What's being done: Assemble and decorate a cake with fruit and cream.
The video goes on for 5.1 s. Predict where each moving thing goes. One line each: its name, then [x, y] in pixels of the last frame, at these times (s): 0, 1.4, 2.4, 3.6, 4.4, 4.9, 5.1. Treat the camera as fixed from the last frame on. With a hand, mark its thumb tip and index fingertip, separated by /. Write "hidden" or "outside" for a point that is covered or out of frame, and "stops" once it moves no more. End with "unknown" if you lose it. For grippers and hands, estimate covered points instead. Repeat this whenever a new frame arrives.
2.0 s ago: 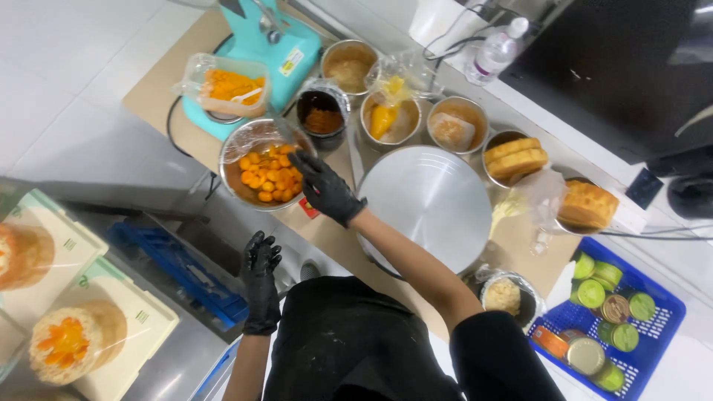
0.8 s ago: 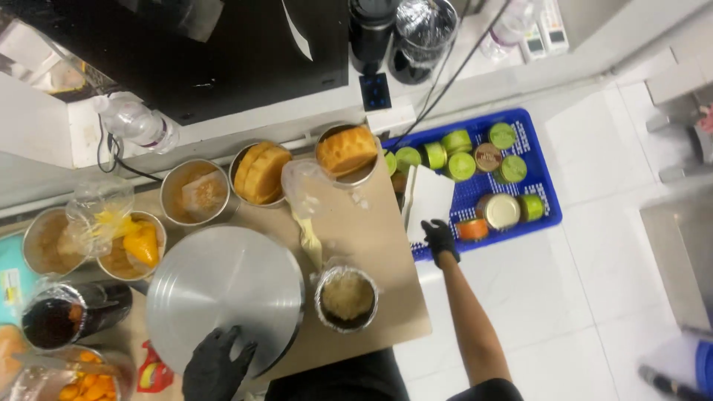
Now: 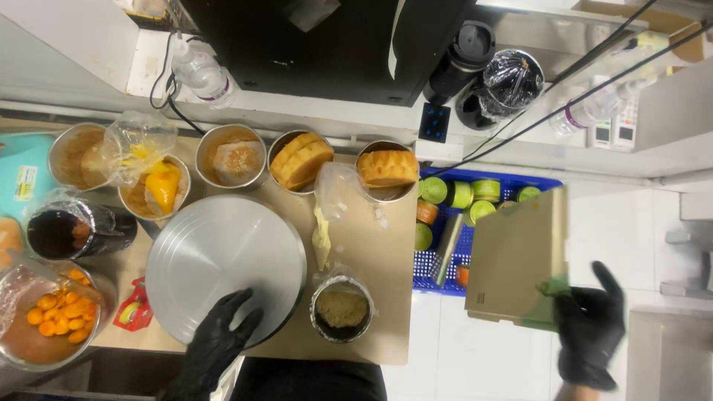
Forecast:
square cream cake board: [518, 258] [136, 323] stops
small clear adhesive pad: hidden hidden [192, 367] [201, 351] [222, 336] [199, 348] [196, 310]
left hand: [259, 320]/[251, 297] [239, 331]/[237, 302] [216, 358]/[224, 355] [226, 353]/[233, 343] [236, 344]/[240, 329] [215, 346]/[226, 337] [209, 312]/[215, 304]
right hand: [555, 302]/[593, 268] [310, 293]/[315, 279] [232, 362]/[222, 313] [222, 348]/[229, 319] [241, 328]/[256, 319] [270, 301]/[280, 291] [335, 251]/[331, 246]

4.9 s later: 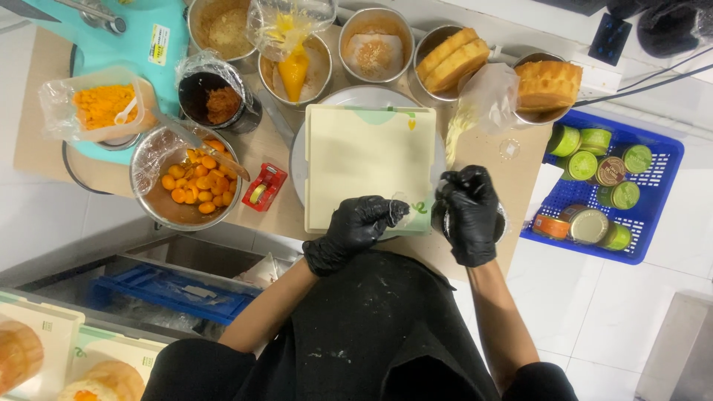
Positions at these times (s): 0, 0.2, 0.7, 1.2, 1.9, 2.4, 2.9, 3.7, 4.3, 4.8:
square cream cake board: [370, 167] [370, 167] [370, 167] [363, 156] [375, 153] [361, 158] stops
round metal cake turntable: [368, 159] [368, 159] [368, 159] [368, 159] [368, 159] [368, 159] [368, 159] [366, 143] [371, 150] [367, 155]
small clear adhesive pad: [399, 209] [367, 181] [371, 167] [374, 157] [360, 158] stops
piping bag of yellow sauce: [292, 56] [292, 56] [292, 56] [292, 56] [288, 16] outside [370, 111] [449, 112] [443, 137] [394, 134]
left hand: [389, 217]/[401, 210] [364, 188]/[368, 183] [380, 162]/[379, 159] [379, 164]/[373, 161] [299, 41]/[294, 42] outside [275, 23]/[317, 29] [300, 189]/[313, 196] [310, 200]/[292, 185] [270, 198]/[297, 194]
right hand: [435, 187]/[451, 178] [493, 154]/[491, 147] [510, 155]/[509, 154] [400, 202]/[406, 170] [424, 184]/[421, 154] [413, 169]/[419, 128] [386, 86]/[378, 103] [435, 93]/[423, 114] [425, 124]/[413, 150] [379, 122]/[368, 143]

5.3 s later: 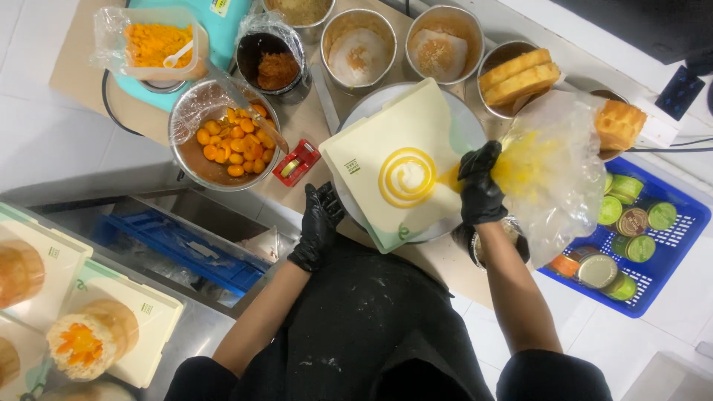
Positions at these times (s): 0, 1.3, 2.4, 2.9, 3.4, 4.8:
round metal cake turntable: [409, 163] [410, 185] [419, 172] stops
piping bag of yellow sauce: [513, 167] [372, 44] stops
round sponge cake layer: [522, 84] [522, 84] [566, 50] [442, 165] [430, 175] [399, 170]
left hand: [307, 183]/[332, 181] [311, 192]/[333, 192] [366, 208]/[348, 178] [411, 169]/[398, 148] [407, 181]/[391, 157] [399, 239]/[377, 202]
right hand: [483, 158]/[470, 159] [389, 73]/[398, 63] [595, 51]/[599, 23] [474, 169]/[488, 137] [450, 186]/[471, 155] [406, 183]/[413, 143]

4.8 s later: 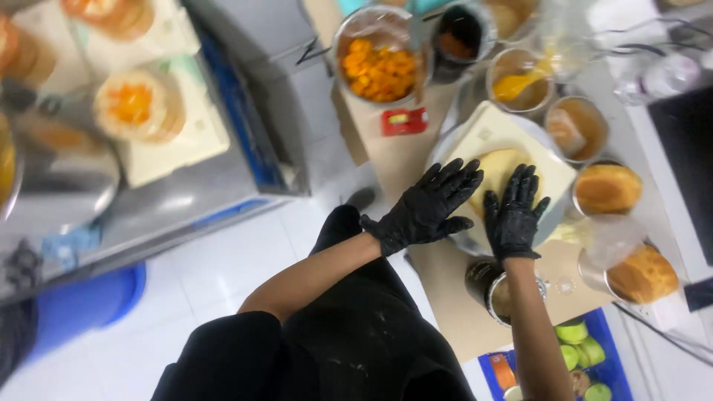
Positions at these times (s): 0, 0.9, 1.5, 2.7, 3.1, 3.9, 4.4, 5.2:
roll of clear cake collar film: hidden outside outside [55, 236] stops
black-handled scissors: hidden [41, 171] hidden [47, 251] [40, 257] [76, 251] [67, 256] [30, 252]
clear plastic cake collar strip: hidden hidden hidden hidden hidden [70, 302] [95, 309] [112, 322]
left hand: [468, 223]/[476, 182] [35, 231]/[6, 228] outside [20, 290]/[23, 281] [68, 255]/[73, 236] [69, 246]/[69, 249] [102, 265]/[98, 267] [120, 273]/[118, 273]
right hand: [488, 195]/[517, 169] [130, 212]/[124, 192] [126, 244]/[111, 228] [96, 263]/[100, 245] [93, 257]/[99, 243] [129, 254]/[130, 252] [127, 259]/[136, 250] [97, 247]/[115, 233]

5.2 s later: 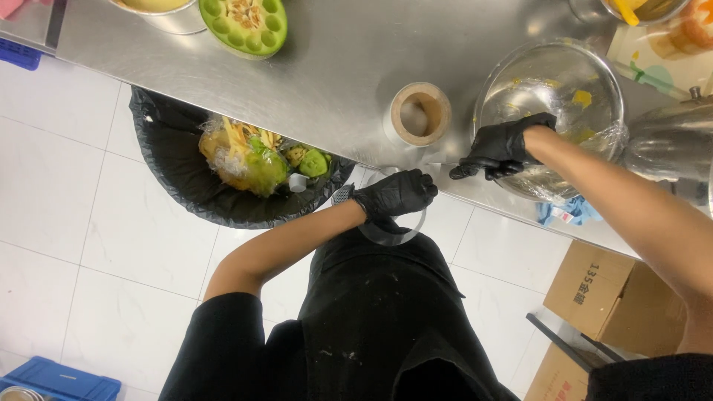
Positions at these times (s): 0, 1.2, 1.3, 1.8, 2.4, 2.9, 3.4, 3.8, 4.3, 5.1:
black-handled scissors: [459, 165] [540, 181] [540, 181] hidden hidden hidden hidden hidden hidden hidden
clear plastic cake collar strip: [390, 226] [504, 307] [573, 347] outside outside outside outside outside outside outside
left hand: [429, 191]/[429, 192] [564, 291]/[552, 283] [621, 335]/[613, 326] outside outside outside outside outside outside outside
right hand: [462, 174]/[488, 176] [540, 320]/[567, 286] [584, 348]/[615, 335] outside outside outside outside outside outside outside

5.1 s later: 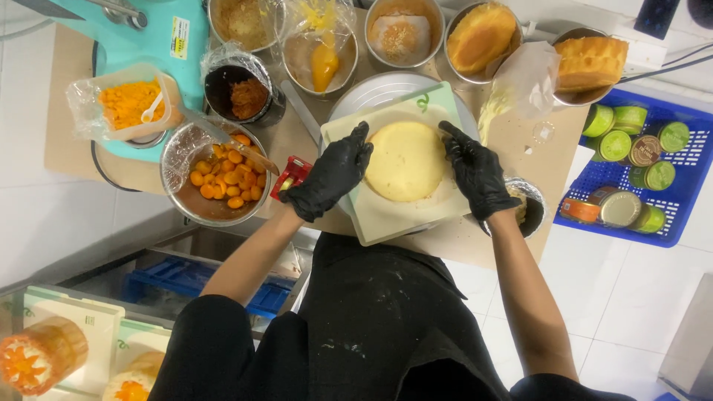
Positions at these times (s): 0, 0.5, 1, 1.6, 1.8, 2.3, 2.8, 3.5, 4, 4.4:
red tape dispenser: [290, 178] [290, 178] [290, 178] [290, 178] [295, 181] [310, 218] [294, 240] [321, 244] [306, 193] [294, 196]
left hand: [369, 148]/[369, 125] [359, 165]/[348, 144] [379, 142]/[372, 117] [378, 146]/[358, 115] [319, 201]/[294, 181] [322, 227]/[301, 201] [297, 258]/[281, 222] [321, 262]/[305, 229] [313, 204]/[294, 186] [373, 130]/[361, 128]
right hand: [445, 144]/[441, 127] [424, 122]/[424, 102] [425, 116]/[412, 105] [414, 128]/[412, 91] [365, 229]/[358, 206] [300, 202]/[300, 181] [321, 240]/[325, 235] [359, 246]/[351, 249] [472, 166]/[461, 161] [424, 98]/[418, 59]

